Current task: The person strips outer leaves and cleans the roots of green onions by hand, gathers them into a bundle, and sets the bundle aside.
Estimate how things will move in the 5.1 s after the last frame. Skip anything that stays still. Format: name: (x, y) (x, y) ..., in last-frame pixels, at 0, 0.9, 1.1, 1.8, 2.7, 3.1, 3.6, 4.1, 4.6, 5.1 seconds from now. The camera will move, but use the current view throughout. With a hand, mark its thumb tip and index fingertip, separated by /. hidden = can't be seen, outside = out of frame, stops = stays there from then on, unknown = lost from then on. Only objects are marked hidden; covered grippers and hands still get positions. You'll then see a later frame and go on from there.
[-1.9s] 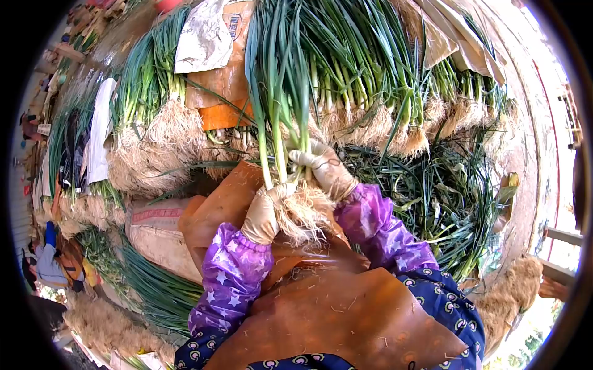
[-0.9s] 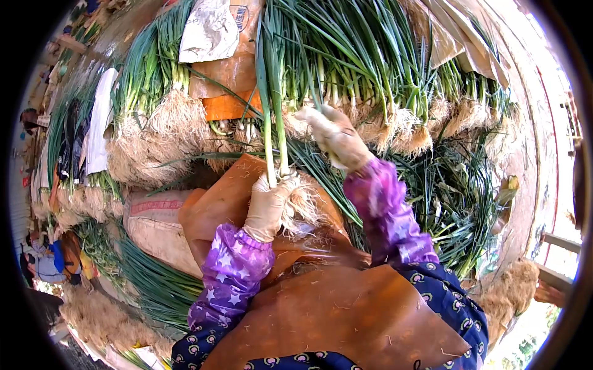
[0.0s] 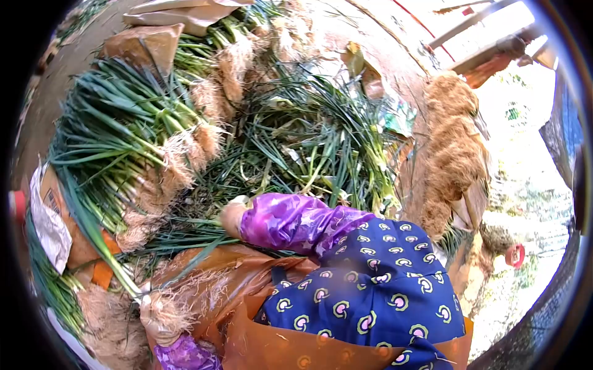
bunch of green onions: (109, 259) (97, 276) (104, 268) (119, 269) (112, 274) (117, 259) stops
left hand: (143, 297)/(147, 286) (138, 292)/(142, 281) (147, 285)/(150, 275) (161, 283)/(165, 275) (149, 282)/(153, 269) (162, 280)/(165, 273) (154, 282)/(156, 274) (160, 282)/(159, 277) (162, 279)/(161, 277) (160, 280)/(156, 275)
right hand: (214, 252)/(207, 242) (144, 173)/(151, 169) (135, 198)/(142, 191) (136, 264)/(139, 268) (137, 184)/(143, 175) (125, 243)/(126, 246) (206, 271)/(211, 274) (188, 310)/(192, 308) (131, 261)/(133, 256) (224, 231)/(220, 226)

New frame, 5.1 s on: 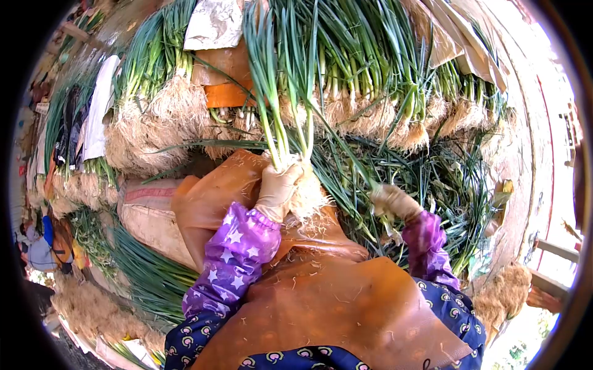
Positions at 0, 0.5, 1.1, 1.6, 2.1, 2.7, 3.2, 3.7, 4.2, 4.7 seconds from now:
bunch of green onions: (285, 111) (279, 112) (271, 119) (274, 120) (273, 112) (277, 107) (278, 108) (275, 111) (272, 112) (283, 113)
single green onion: hidden hidden hidden hidden hidden hidden (348, 97) (346, 117) stops
left hand: (302, 168)/(300, 161) (302, 179)/(308, 175) (304, 164)/(308, 158) (297, 175)/(300, 160) (285, 172)/(291, 161) (290, 175)/(299, 170) (300, 170)/(312, 157) (280, 170)/(293, 164) (277, 163)/(295, 164) (282, 163)/(296, 162)
right hand: (373, 200)/(368, 192) (293, 159)/(292, 151) (356, 87)/(355, 85) (294, 136)/(296, 142) (369, 212)/(371, 207) (357, 88)/(370, 88) (334, 129)/(332, 136) (377, 122)/(371, 126) (302, 137)/(297, 128) (432, 199)/(439, 195)

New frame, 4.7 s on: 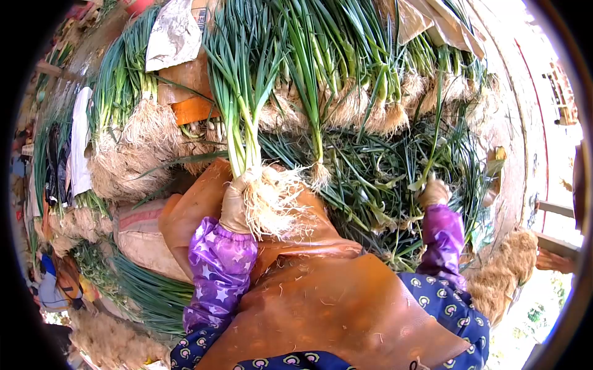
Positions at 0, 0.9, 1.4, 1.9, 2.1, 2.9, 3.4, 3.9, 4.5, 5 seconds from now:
bunch of green onions: (245, 120) (249, 123) (246, 125) (246, 121) (256, 119) (227, 118) (232, 115) (223, 108) stops
left hand: (252, 171)/(267, 167) (253, 179)/(273, 168) (254, 182)/(270, 165) (262, 175)/(266, 159) (285, 183)/(280, 167) (252, 179)/(264, 168) (261, 174)/(267, 166) (254, 173)/(259, 157) (252, 165)/(253, 143) (243, 166)/(251, 155)
right hand: (420, 180)/(428, 175) (351, 196)/(346, 202) (264, 122)/(262, 131) (351, 174)/(357, 173) (268, 148)/(291, 141) (302, 110)/(300, 110) (274, 96)/(283, 67) (318, 117)/(319, 113) (292, 89)/(298, 90) (346, 141)/(340, 144)

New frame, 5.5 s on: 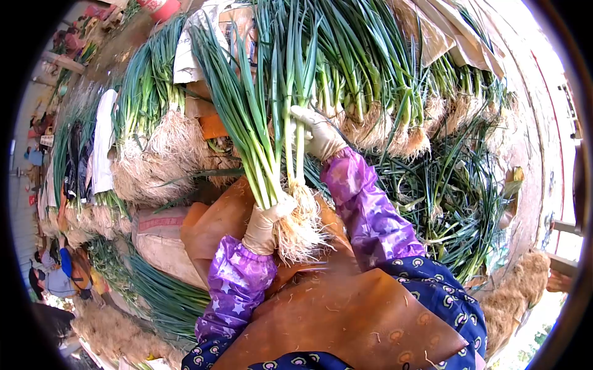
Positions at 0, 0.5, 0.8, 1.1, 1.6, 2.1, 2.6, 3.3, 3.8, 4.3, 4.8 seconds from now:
bunch of green onions: (264, 134) (268, 142) (255, 143) (258, 147) (262, 145) (270, 135) (224, 143) (254, 124) (255, 137) (258, 133) (263, 139)
green onion with yellowed leaf: hidden hidden hidden hidden hidden hidden hidden (386, 59) (320, 87) (293, 110) (303, 117)
left hand: (290, 206)/(290, 189) (286, 207)/(295, 194) (268, 201)/(288, 184) (272, 201)/(289, 185) (273, 200)/(295, 182) (285, 188)/(294, 174) (266, 195)/(266, 178) (274, 196)/(280, 179) (293, 190)/(299, 182) (279, 184)/(282, 169) (275, 198)/(283, 179)
right hand: (296, 108)/(284, 112) (302, 126)/(296, 136) (313, 189)/(310, 193) (336, 189)/(340, 159) (321, 213)/(312, 184) (355, 211)/(358, 195) (313, 114)/(309, 118) (379, 83)/(378, 78) (287, 123)/(283, 125) (397, 200)/(405, 185) (291, 156)/(280, 141)

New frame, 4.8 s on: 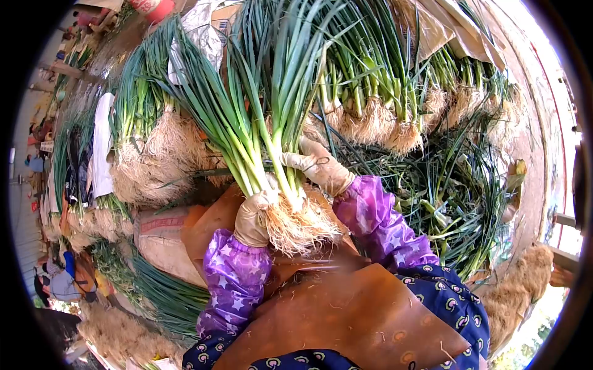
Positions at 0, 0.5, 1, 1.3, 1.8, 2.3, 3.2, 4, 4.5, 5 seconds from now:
bunch of green onions: (257, 139) (243, 141) (242, 144) (246, 154) (252, 143) (247, 142) (249, 135) (253, 149) stops
green onion with yellowed leaf: (295, 116) (320, 104) (365, 99) (365, 99) (365, 99) (365, 99) (358, 93) (298, 126) (296, 132) (294, 118)
left hand: (271, 199)/(279, 179) (271, 191)/(291, 166) (250, 199)/(269, 179) (253, 215)/(274, 194) (260, 192)/(286, 175) (218, 209)/(254, 178) (261, 200)/(276, 191) (268, 207)/(288, 190) (270, 199)/(284, 184) (297, 202)/(298, 189)
right hand: (285, 156)/(275, 140) (308, 126)/(313, 127) (281, 167)/(271, 137) (284, 135)/(278, 138) (330, 194)/(330, 144) (293, 204)/(291, 213) (356, 115)/(362, 112) (314, 125)/(307, 126) (328, 144)/(319, 150) (283, 154)/(290, 134)

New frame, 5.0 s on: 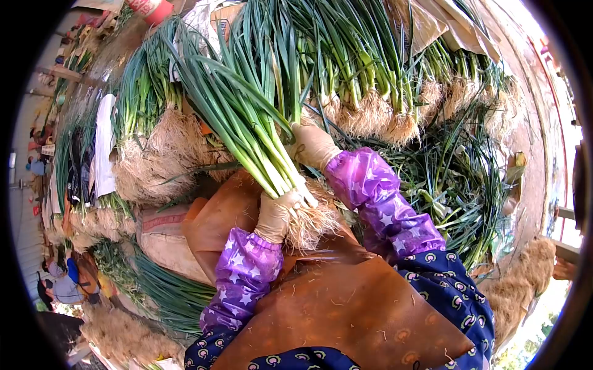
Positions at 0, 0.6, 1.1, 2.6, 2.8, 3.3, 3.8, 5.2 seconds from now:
green onion with yellowed leaf: (293, 106) (291, 118) (302, 116) hidden hidden hidden hidden hidden
left hand: (297, 190)/(298, 178) (284, 187)/(292, 173) (270, 207)/(288, 186) (252, 202)/(270, 189) (256, 199)/(279, 182) (256, 198)/(276, 183) (250, 197)/(271, 180) (272, 208)/(287, 185)
right hand: (283, 145)/(289, 127) (416, 154)/(404, 160) (290, 176)/(288, 142) (298, 121)/(280, 127) (306, 124)/(283, 125) (310, 185)/(310, 177) (289, 165)/(278, 165) (314, 128)/(304, 132)

